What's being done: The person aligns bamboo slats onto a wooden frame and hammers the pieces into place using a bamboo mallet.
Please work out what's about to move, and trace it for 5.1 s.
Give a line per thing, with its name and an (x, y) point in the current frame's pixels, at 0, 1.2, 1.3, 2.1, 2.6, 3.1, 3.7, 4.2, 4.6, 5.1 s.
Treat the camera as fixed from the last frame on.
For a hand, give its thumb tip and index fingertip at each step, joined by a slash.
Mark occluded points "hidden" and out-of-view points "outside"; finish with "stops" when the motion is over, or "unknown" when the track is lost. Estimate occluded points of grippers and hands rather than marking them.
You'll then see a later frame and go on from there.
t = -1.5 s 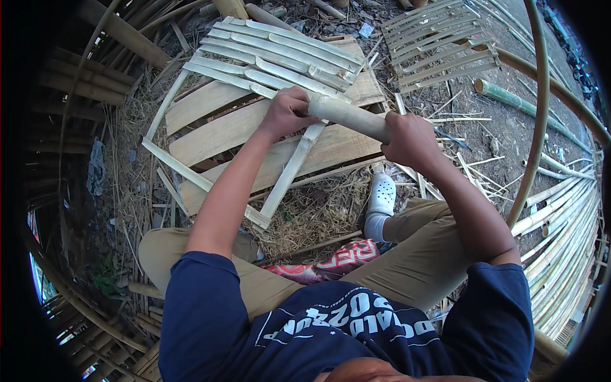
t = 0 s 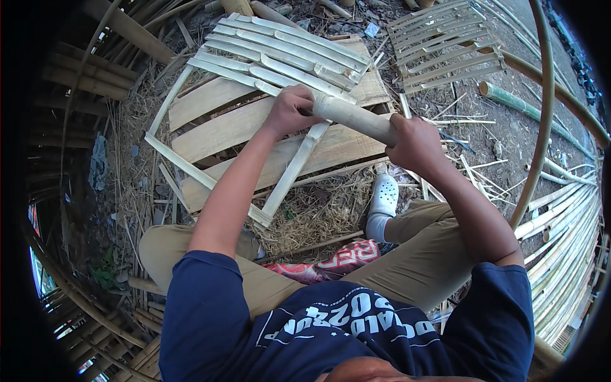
bamboo mallet: (359, 118) (365, 95) (365, 96) (356, 118) (358, 115) (355, 117) (355, 123) (357, 109) (360, 118) (386, 85)
left hand: (323, 117)/(311, 113) (310, 105)/(314, 102) (309, 100)/(314, 100) (308, 78)/(310, 54) stops
right hand: (392, 144)/(396, 129) (392, 129)/(400, 114) (392, 129)/(400, 114) (387, 143)/(391, 126) (389, 141)/(393, 126) (390, 141)/(391, 127) (389, 146)/(393, 132) (389, 139)/(392, 125) (391, 143)/(395, 128) (389, 121)/(397, 106)

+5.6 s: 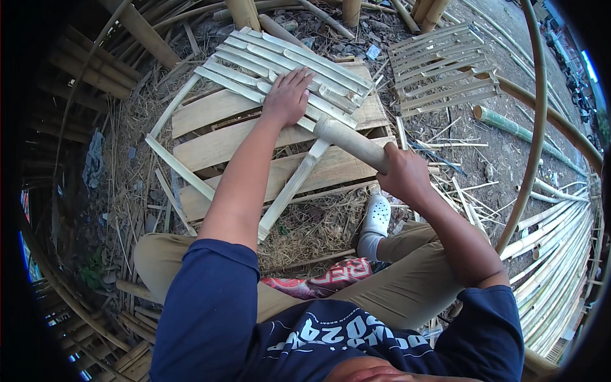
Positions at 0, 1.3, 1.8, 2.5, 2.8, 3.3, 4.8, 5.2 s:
bamboo mallet: (356, 146) (358, 132) (353, 146) (363, 129) (355, 139) (345, 152) (368, 147) (367, 146)
right hand: (382, 172)/(390, 159) (379, 167)/(387, 149) (378, 174)/(386, 161) (377, 168)/(387, 153) (375, 170)/(385, 156) (366, 185)/(376, 171) (391, 177)/(399, 165) (393, 175)/(400, 163)

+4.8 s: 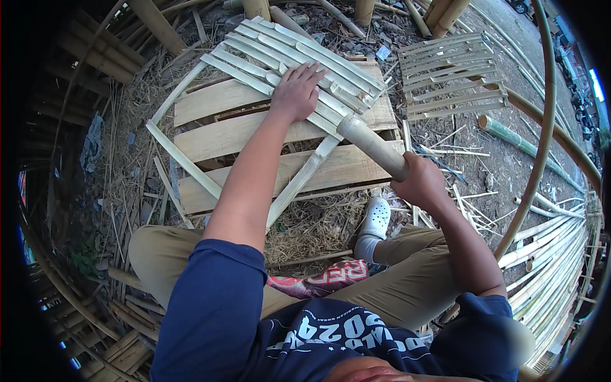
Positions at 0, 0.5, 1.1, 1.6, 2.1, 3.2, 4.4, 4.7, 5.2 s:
bamboo mallet: (375, 149) (374, 148) (371, 143) (368, 141) (367, 140) (361, 147) (364, 135) (357, 140) (362, 136)
right hand: (397, 182)/(406, 170) (399, 179)/(406, 167) (391, 178)/(399, 162) (389, 176)/(398, 160) (385, 176)/(395, 164) (382, 181)/(392, 166) (380, 171)/(391, 154) (379, 176)/(389, 164) (381, 172)/(391, 155)

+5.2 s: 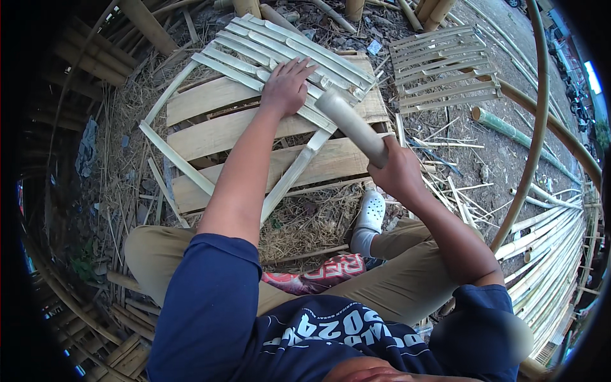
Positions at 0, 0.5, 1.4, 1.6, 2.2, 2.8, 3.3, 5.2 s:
bamboo mallet: (355, 130) (355, 135) (356, 135) (381, 117) (361, 141) (359, 143) (370, 130) (374, 137)
right hand: (375, 165)/(385, 148) (376, 168)/(386, 154) (379, 167)/(387, 152) (377, 156)/(390, 141) (379, 169)/(390, 158) (375, 177)/(389, 166) (379, 168)/(393, 157) (400, 164)/(406, 149)

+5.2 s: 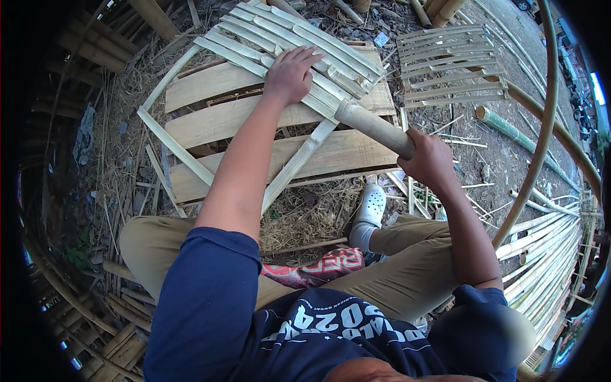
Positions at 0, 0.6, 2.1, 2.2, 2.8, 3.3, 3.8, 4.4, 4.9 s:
bamboo mallet: (378, 130) (376, 129) (367, 126) (368, 126) (362, 125) (386, 112) (361, 127) (360, 132) (364, 133)
right hand: (404, 158)/(410, 144) (401, 160)/(407, 144) (391, 158)/(396, 140) (391, 158)/(396, 140) (382, 160)/(393, 147) (381, 154)/(395, 141) (380, 162)/(392, 149) (383, 162)/(392, 147) (387, 156)/(397, 139)

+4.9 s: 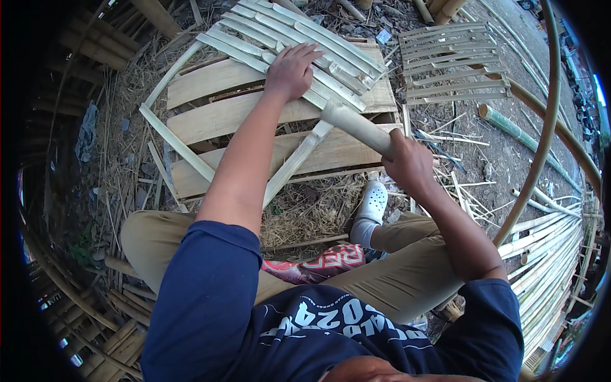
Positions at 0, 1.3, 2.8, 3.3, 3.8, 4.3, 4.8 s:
bamboo mallet: (363, 130) (371, 126) (371, 124) (369, 122) (374, 119) (363, 122) (358, 126)
right hand: (386, 153)/(396, 136) (399, 154)/(402, 140) (398, 152)/(401, 136) (397, 154)/(400, 137) (406, 141)/(404, 125) (389, 148)/(390, 124) (390, 150)/(394, 132)

